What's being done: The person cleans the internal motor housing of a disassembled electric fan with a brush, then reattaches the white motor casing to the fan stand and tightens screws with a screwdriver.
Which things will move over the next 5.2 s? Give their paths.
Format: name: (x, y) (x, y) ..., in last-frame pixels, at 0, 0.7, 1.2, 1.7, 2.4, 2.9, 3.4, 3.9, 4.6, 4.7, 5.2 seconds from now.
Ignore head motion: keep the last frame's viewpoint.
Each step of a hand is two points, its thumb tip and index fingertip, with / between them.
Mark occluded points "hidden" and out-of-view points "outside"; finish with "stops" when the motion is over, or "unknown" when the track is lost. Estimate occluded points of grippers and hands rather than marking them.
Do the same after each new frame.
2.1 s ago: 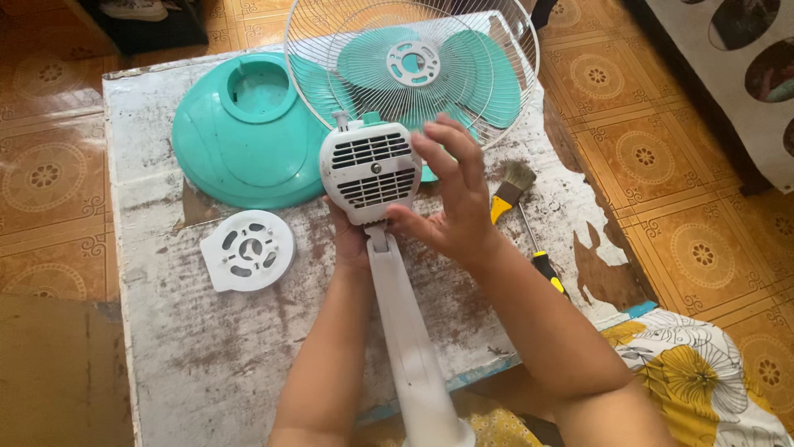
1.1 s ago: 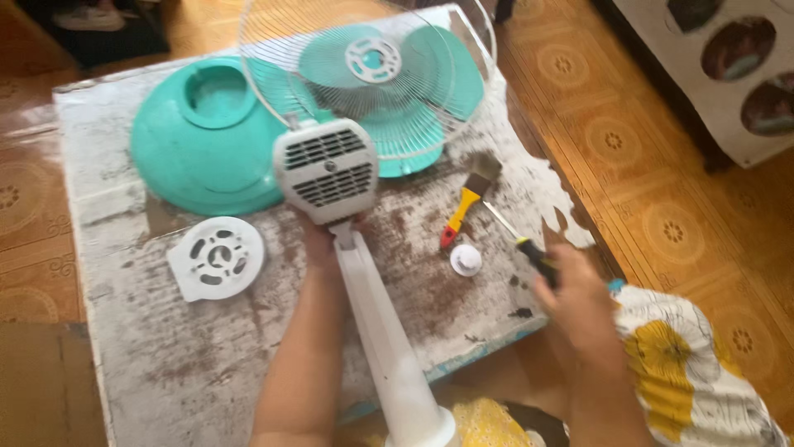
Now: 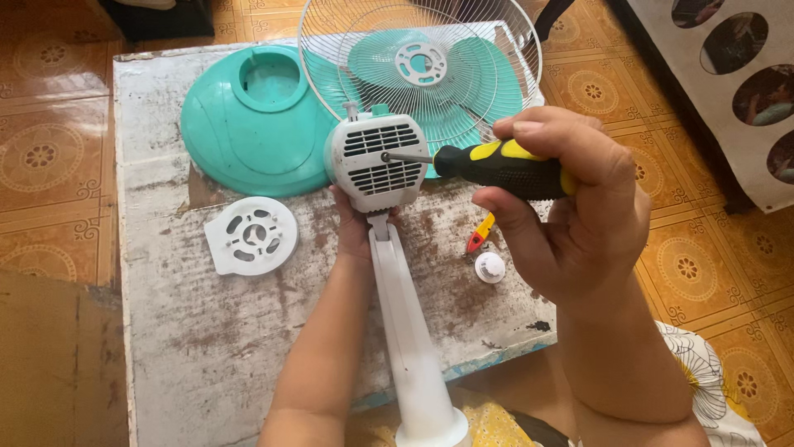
black and yellow screwdriver: (484, 164) (448, 188) (431, 197) (439, 143) (463, 195) (439, 151) (449, 147) (459, 148) (449, 177) (440, 175) (440, 176)
right hand: (473, 192)/(538, 135) (446, 233)/(485, 192) (447, 257)/(450, 244) (432, 222)/(446, 138) (530, 226)/(507, 198) (493, 166)/(472, 142) (509, 156)/(495, 121) (494, 159)/(547, 126) (506, 214)/(477, 204) (510, 214)/(475, 188) (502, 221)/(481, 206)

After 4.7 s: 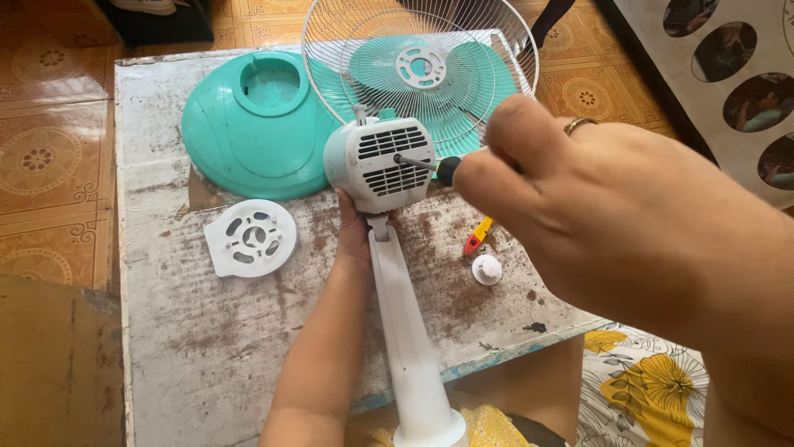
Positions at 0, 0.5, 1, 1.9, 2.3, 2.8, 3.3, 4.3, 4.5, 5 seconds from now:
black and yellow screwdriver: (450, 170) (450, 171) (448, 177) (447, 166) (459, 172) (448, 170) (442, 175) (441, 175) (441, 172) (456, 155)
right hand: (515, 211)/(482, 185) (508, 216)/(488, 202) (505, 233)/(511, 199) (463, 221)/(479, 164) (471, 217)/(524, 174) (515, 226)/(481, 188) (471, 256)/(476, 194) (482, 229)/(466, 191) (448, 239)/(471, 195) (436, 178)/(487, 127)

